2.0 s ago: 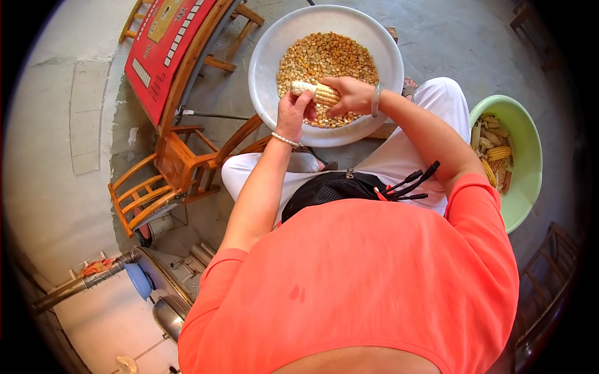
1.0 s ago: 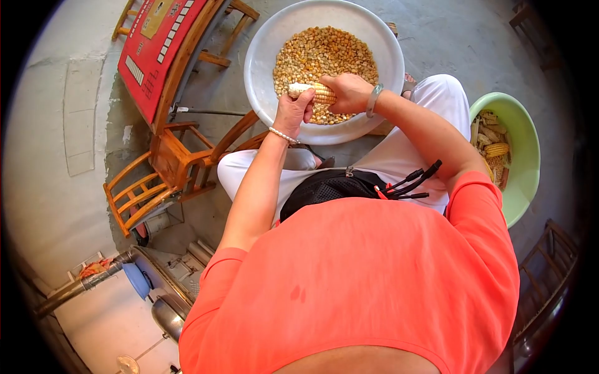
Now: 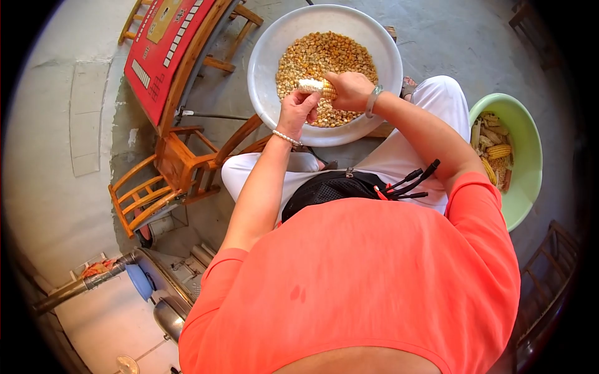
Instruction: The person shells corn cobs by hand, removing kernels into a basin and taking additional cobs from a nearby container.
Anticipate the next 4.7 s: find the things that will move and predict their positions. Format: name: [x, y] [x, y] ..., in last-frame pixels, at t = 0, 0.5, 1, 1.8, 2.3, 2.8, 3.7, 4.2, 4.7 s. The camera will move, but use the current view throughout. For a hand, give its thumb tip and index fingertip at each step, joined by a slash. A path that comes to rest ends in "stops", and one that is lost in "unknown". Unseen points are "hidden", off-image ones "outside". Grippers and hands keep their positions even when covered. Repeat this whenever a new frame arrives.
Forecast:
partly shelled yellow corn cob: [322, 88] [319, 94] [318, 94] [319, 94] [321, 92] [320, 99] [324, 103] [323, 102] [319, 92]
left hand: [315, 94]/[316, 98] [319, 93]/[318, 105] [317, 94]/[314, 106] [317, 93]/[311, 87] [321, 102]/[317, 89] [322, 102]/[316, 95] [319, 105]/[318, 98] [313, 96]/[312, 95] [287, 90]/[290, 88]
right hand: [336, 98]/[335, 87] [336, 101]/[333, 92] [336, 103]/[332, 93] [333, 104]/[332, 93] [333, 105]/[330, 93] [338, 110]/[332, 98] [339, 111]/[333, 102] [339, 111]/[334, 101] [336, 102]/[335, 91]

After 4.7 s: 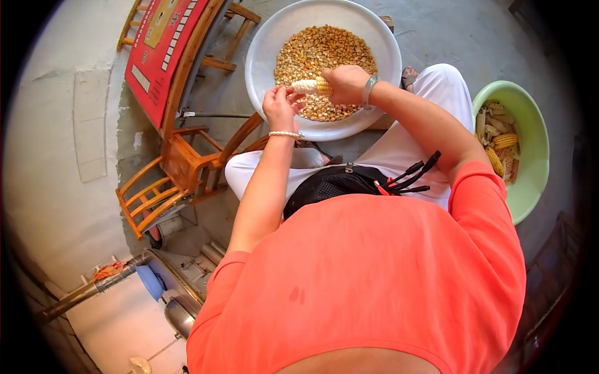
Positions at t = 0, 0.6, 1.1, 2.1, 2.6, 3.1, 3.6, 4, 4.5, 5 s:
left hand: [285, 86]/[287, 84] [316, 85]/[314, 103] [314, 89]/[315, 107] [318, 93]/[319, 98] [313, 87]/[313, 104] [310, 86]/[312, 105] [311, 89]/[313, 105] [312, 94]/[318, 95] [309, 83]/[310, 101] [312, 86]/[312, 103]
right hand: [335, 95]/[334, 85] [331, 95]/[329, 84] [333, 101]/[327, 90] [329, 99]/[328, 82] [332, 102]/[327, 87] [330, 105]/[327, 91] [330, 104]/[326, 90] [325, 106]/[326, 90] [332, 98]/[331, 85] [330, 102]/[327, 89]

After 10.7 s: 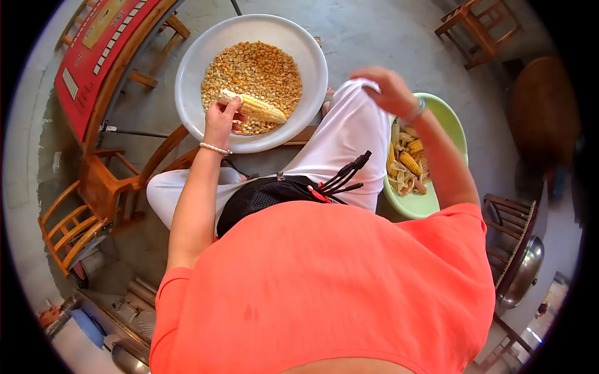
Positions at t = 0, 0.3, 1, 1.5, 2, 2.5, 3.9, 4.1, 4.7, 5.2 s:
partly shelled yellow corn cob: [254, 107] [253, 106] [240, 102] [244, 95] stops
right hand: [366, 88]/[354, 78] [368, 111]/[364, 101] [249, 123]/[240, 101] [255, 115]/[251, 104] [258, 120]/[251, 111] [257, 122]/[250, 113] [254, 113]/[251, 100] [255, 114]/[253, 102] [254, 119]/[251, 109] [253, 119]/[251, 110]

